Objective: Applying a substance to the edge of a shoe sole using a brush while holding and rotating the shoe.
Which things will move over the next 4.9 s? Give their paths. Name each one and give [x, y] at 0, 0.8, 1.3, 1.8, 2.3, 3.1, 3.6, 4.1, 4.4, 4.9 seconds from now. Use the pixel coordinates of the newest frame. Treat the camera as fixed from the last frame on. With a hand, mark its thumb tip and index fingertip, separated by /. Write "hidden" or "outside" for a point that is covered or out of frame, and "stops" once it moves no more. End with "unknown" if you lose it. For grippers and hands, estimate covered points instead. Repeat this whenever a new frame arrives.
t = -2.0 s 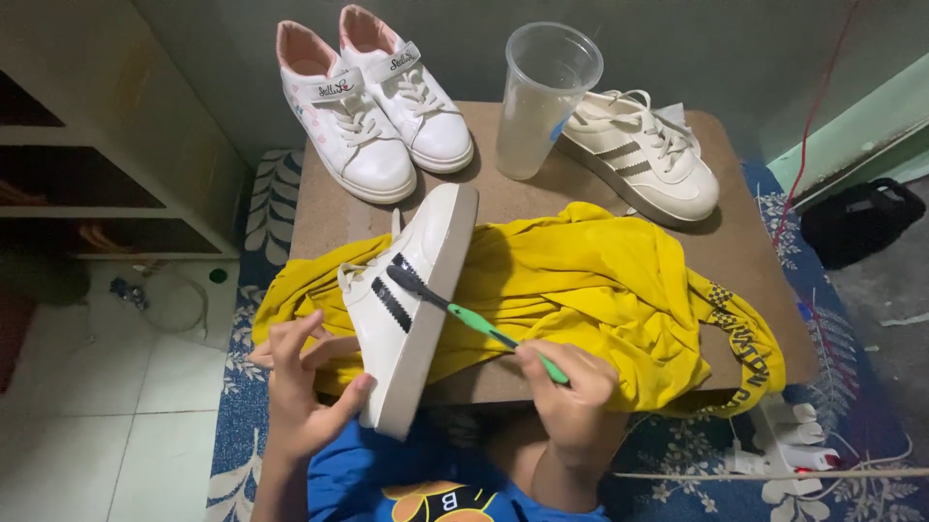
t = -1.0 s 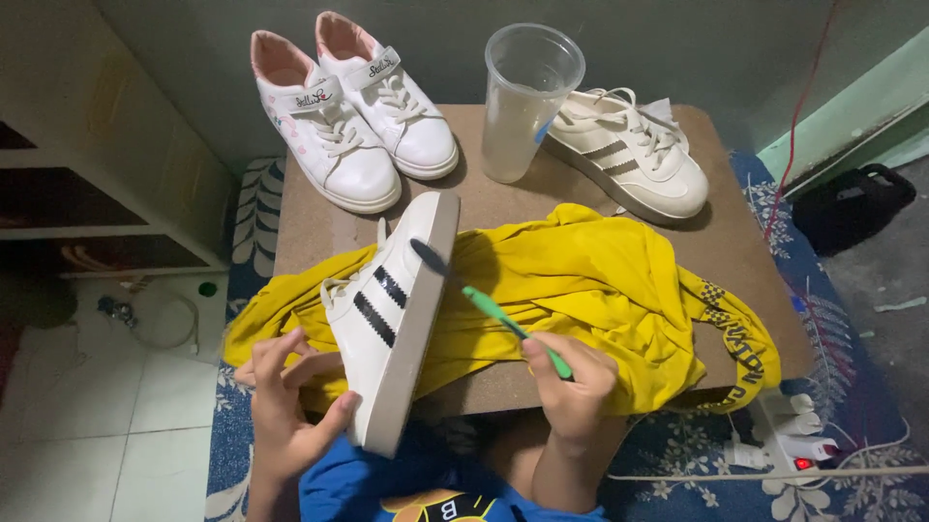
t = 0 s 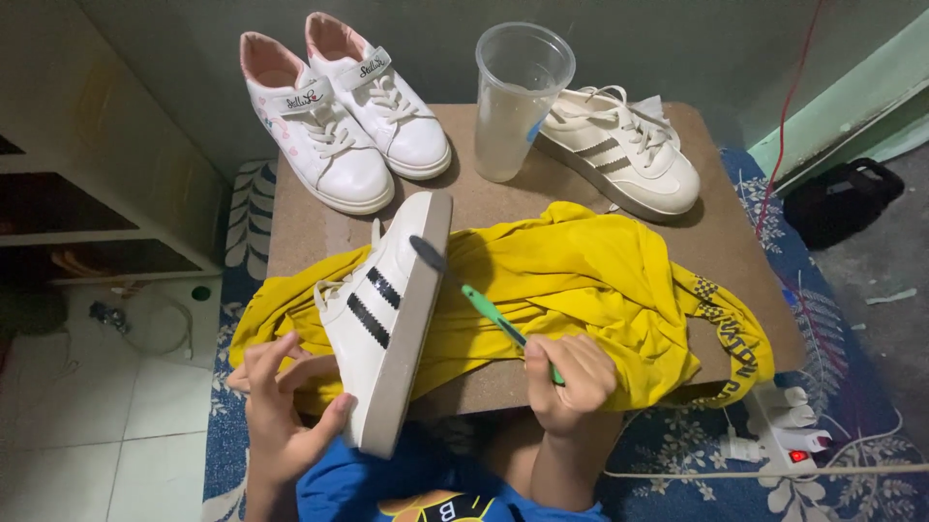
green and black toothbrush: [489, 310] [497, 332] [486, 322] [462, 334] [443, 349] [464, 338] [456, 330] [456, 335] [465, 330] [455, 356]
left hand: [348, 398]/[298, 335] [347, 397]/[298, 336] [348, 397]/[301, 334] [346, 398]/[303, 335] [347, 396]/[301, 337] [347, 398]/[303, 336] [345, 398]/[314, 351] stops
right hand: [535, 343]/[526, 349] [553, 362]/[537, 373] [529, 357]/[524, 372] [514, 363]/[502, 360] [497, 356]/[493, 359] [518, 356]/[507, 366] [501, 352]/[504, 348] [504, 359]/[503, 357] [510, 354]/[510, 353] [504, 377]/[498, 368]

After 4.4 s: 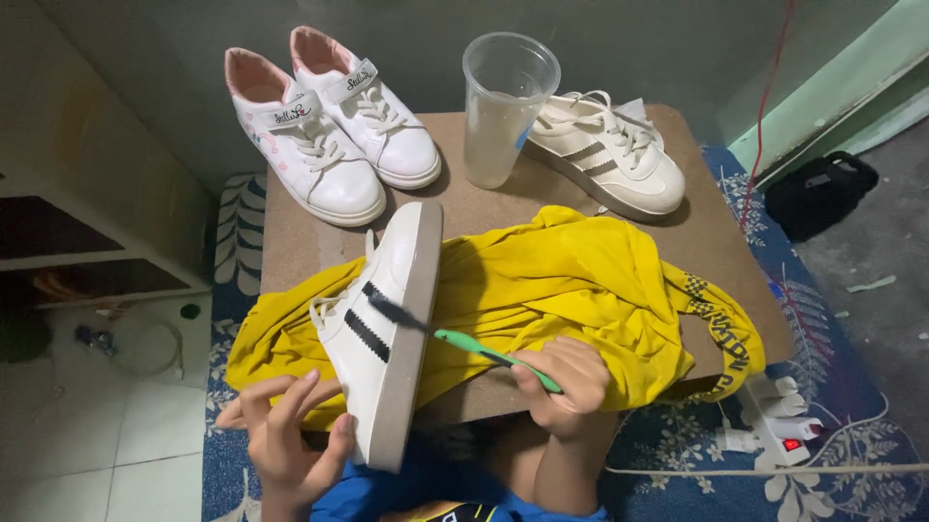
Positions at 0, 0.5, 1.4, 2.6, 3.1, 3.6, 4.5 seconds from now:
green and black toothbrush: [464, 342] [457, 369] [461, 343] [466, 337] [482, 323] [469, 334] [463, 339]
right hand: [511, 365]/[511, 363] [507, 389]/[500, 379] [512, 366]/[508, 364] [509, 367]/[505, 366] [524, 344]/[522, 348] [517, 354]/[513, 357] [513, 357]/[507, 358]

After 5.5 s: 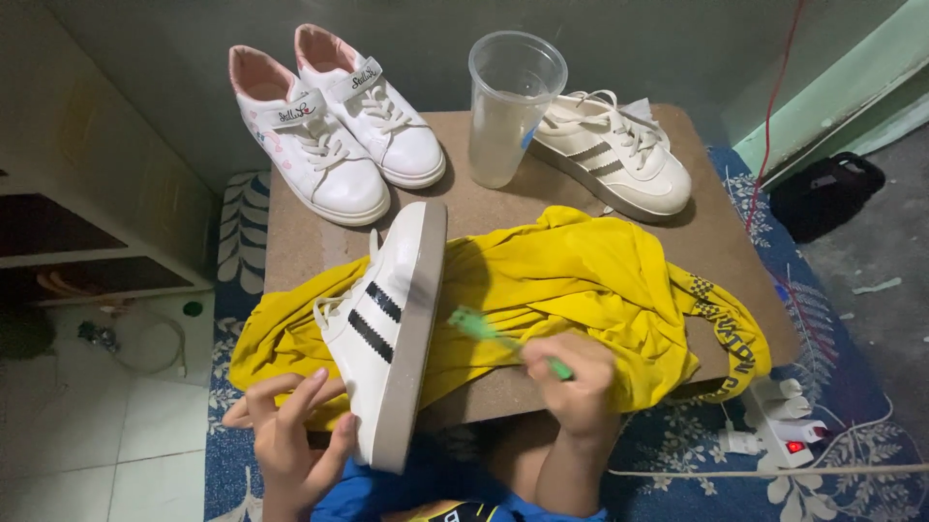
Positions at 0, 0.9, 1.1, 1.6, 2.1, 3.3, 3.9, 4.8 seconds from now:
green and black toothbrush: [480, 328] [479, 323] [477, 326] [478, 335] [478, 339] [466, 341] [492, 366] [457, 356]
right hand: [528, 356]/[521, 362] [525, 346]/[522, 352] [526, 346]/[521, 354] [530, 347]/[527, 356] [530, 352]/[526, 363] [509, 365]/[517, 362] [536, 386]/[540, 384] [499, 381]/[499, 377]

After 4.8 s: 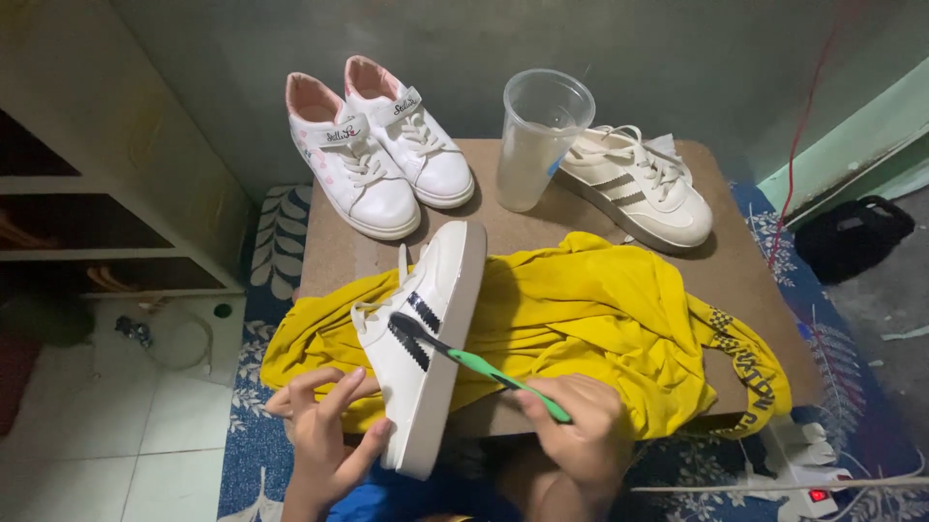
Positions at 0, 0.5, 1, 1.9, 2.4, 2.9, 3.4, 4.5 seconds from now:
green and black toothbrush: [480, 365] [495, 361] [486, 356] [521, 384] [522, 367] [514, 366] [501, 385] [511, 374]
left hand: [385, 422]/[362, 373] [390, 424]/[368, 374] [387, 423]/[362, 373] [376, 419]/[357, 371] [380, 419]/[363, 376] [381, 431]/[367, 377] [391, 459]/[367, 379] [393, 450]/[378, 392]
right hand: [520, 392]/[519, 389] [535, 384]/[543, 384] [529, 374]/[535, 382] [574, 406]/[566, 385] [554, 393]/[559, 386] [545, 387]/[546, 370] [538, 400]/[532, 385] [545, 391]/[540, 378]

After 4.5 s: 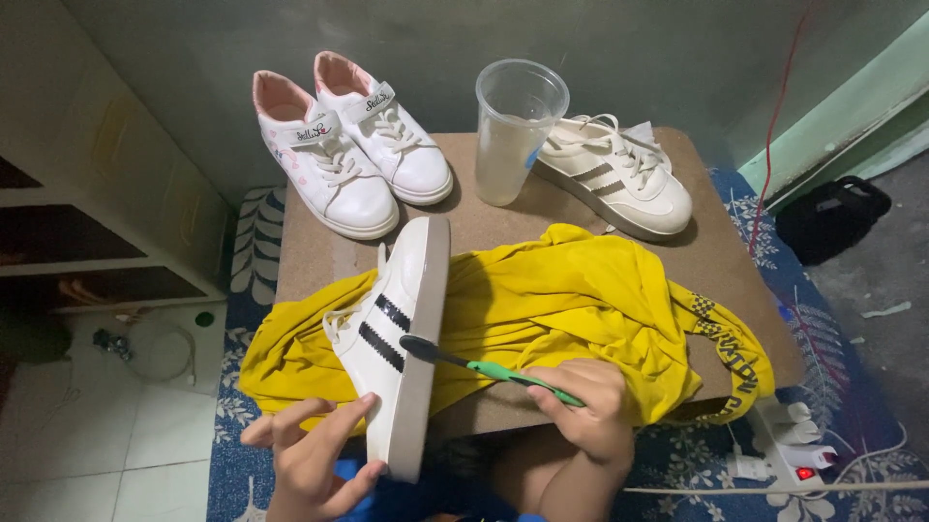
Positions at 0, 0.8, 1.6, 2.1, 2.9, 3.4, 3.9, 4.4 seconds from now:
green and black toothbrush: [493, 371] [519, 374] [517, 362] [530, 370] [495, 383] [494, 390] [502, 364] [507, 368]
left hand: [377, 454]/[360, 395] [386, 463]/[344, 413] [359, 441]/[328, 429] [358, 444]/[336, 440] stops
right hand: [528, 387]/[523, 374] [553, 393]/[550, 383] [548, 385]/[548, 374] [574, 376]/[575, 387] [535, 399]/[529, 390] [536, 403]/[524, 392] [538, 384]/[534, 373] [547, 384]/[539, 379]

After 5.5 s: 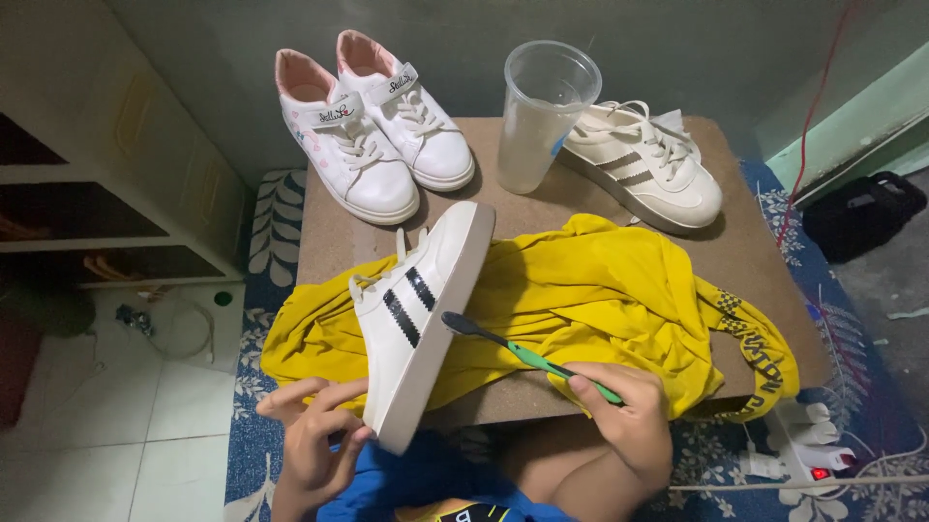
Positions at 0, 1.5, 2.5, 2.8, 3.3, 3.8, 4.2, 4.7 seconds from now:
green and black toothbrush: [531, 358] [519, 354] [491, 402] [487, 399] [491, 374] [493, 361] [489, 367] [486, 369]
right hand: [572, 377]/[565, 369] [554, 372]/[554, 368] [532, 416]/[521, 397] [526, 409]/[519, 392] [526, 390]/[522, 374] [527, 376]/[521, 358] [527, 383]/[522, 370] [528, 381]/[525, 381]

